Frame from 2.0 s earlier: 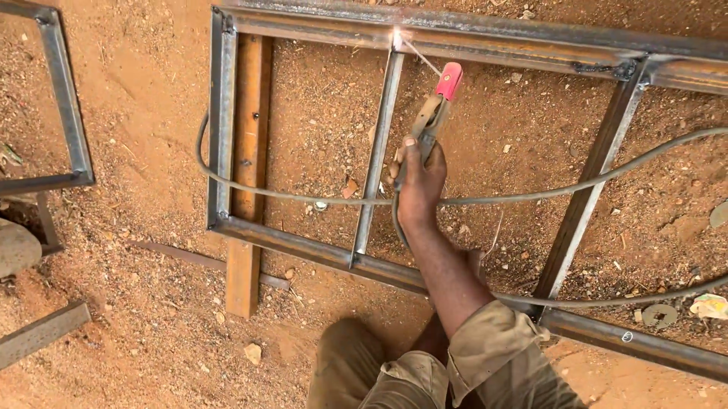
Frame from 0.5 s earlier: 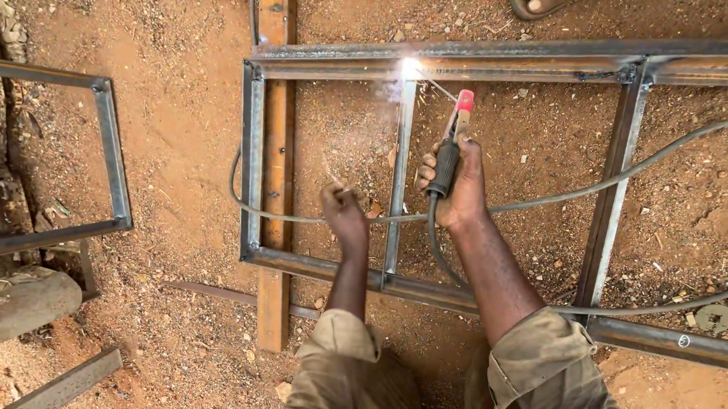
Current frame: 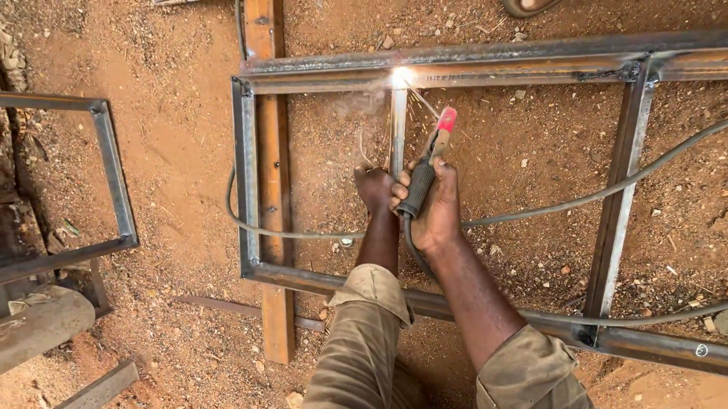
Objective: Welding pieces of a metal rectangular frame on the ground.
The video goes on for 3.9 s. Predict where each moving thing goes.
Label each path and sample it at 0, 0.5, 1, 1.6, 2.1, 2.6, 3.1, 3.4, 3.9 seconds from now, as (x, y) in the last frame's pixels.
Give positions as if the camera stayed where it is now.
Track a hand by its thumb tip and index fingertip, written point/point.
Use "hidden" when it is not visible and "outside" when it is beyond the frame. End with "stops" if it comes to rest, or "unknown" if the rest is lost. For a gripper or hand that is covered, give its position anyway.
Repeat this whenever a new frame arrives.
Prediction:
red-tipped electrode holder: (430, 157) (448, 157) (433, 134) (425, 146) (427, 149) (455, 129) (442, 133) (441, 127) (439, 122)
thin bent metal rod: (362, 148) (358, 134) (368, 122) (363, 131) (360, 134) (371, 122) (369, 121) (369, 121) (359, 123)
left hand: (365, 168)/(380, 167) (373, 161)/(373, 156) (379, 144)/(400, 152) (381, 161)/(377, 152) (372, 157)/(390, 158) (374, 156)/(379, 150) (372, 156)/(374, 151) stops
right hand: (439, 158)/(415, 165) (435, 175)/(425, 170) (430, 139)/(413, 149) (431, 149)/(408, 157) (435, 157)/(412, 163) (426, 183)/(477, 129) (416, 187)/(466, 129) (418, 184)/(466, 123) (423, 182)/(469, 115)

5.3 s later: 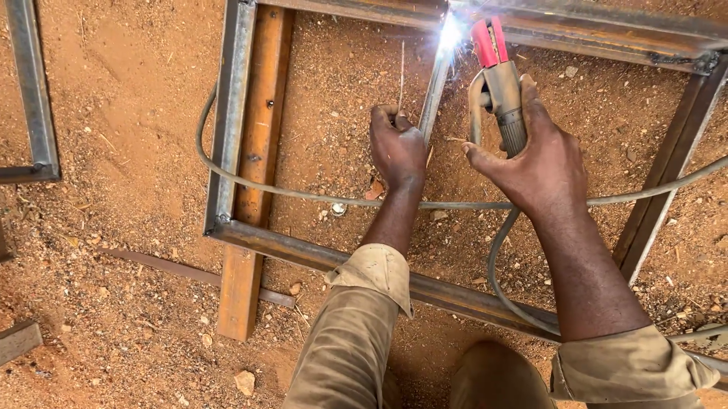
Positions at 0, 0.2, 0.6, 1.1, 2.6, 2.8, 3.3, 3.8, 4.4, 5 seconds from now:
red-tipped electrode holder: (502, 86) (517, 83) (511, 87) (505, 89) (507, 92) (521, 93) (522, 82) (508, 84) (503, 85) (405, 107)
thin bent metal rod: (402, 77) (402, 77) (402, 76) (399, 73) (397, 78) (400, 76) (402, 77) (403, 78) (408, 78) (342, 122)
left hand: (399, 119)/(400, 113) (400, 117)/(397, 113) (400, 118)/(400, 112) (401, 123)/(399, 112) (393, 116)/(399, 112) (402, 118)/(402, 115) (405, 119)/(404, 113) (405, 120)/(404, 114) (411, 122)/(408, 116) (330, 148)/(317, 130)
right hand: (471, 153)/(537, 86) (482, 148)/(551, 74) (478, 152)/(545, 81) (473, 151)/(539, 83) (475, 152)/(539, 85) (484, 147)/(544, 87) (488, 131)/(539, 84) (478, 129)/(520, 87) (473, 134)/(517, 93) (416, 165)/(428, 105)

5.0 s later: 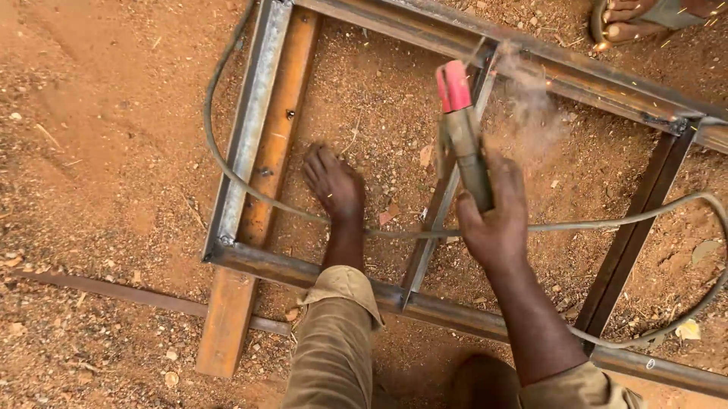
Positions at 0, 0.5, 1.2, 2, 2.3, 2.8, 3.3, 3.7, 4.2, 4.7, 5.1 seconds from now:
red-tipped electrode holder: (464, 134) (447, 117) (444, 122) (442, 122) (408, 144) (461, 135) (459, 137) (460, 134) (456, 140) (468, 137) (471, 138)
left hand: (339, 162)/(325, 143) (341, 162)/(331, 154) (339, 162)/(330, 157) (340, 167)/(330, 161) (341, 168)/(332, 163) stops
right hand: (471, 192)/(495, 136) (436, 176)/(476, 127) (424, 175)/(445, 148) (423, 170)/(439, 148) (417, 200)/(438, 156) (465, 191)/(492, 155) (459, 190)/(488, 162) (455, 185)/(485, 152) (466, 192)/(490, 156) (471, 188)/(498, 154) (473, 188)/(501, 159)

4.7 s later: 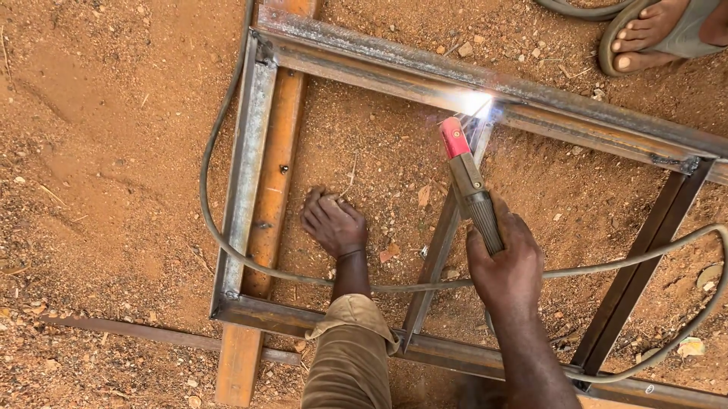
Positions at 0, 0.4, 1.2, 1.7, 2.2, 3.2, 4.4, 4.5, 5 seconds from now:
red-tipped electrode holder: (468, 180) (470, 180) (463, 185) (470, 176) (599, 328) (455, 370) (464, 358) stops
thin bent metal rod: (353, 173) (352, 175) (349, 172) (348, 172) (342, 158) (362, 245) (352, 237) (351, 238) (366, 247)
left hand: (338, 200)/(329, 195) (338, 200)/(331, 197) (335, 197)/(327, 197) (333, 198)/(326, 196) (328, 184)/(315, 174) (341, 266)/(340, 267) (330, 267)/(328, 267) (331, 267)/(330, 268) (337, 273)/(339, 273)
right hand: (473, 234)/(499, 197) (475, 233)/(502, 201) (475, 240)/(498, 203) (479, 231)/(502, 193) (605, 387)/(569, 356) (466, 394)/(454, 375) (489, 383)/(471, 349) stops

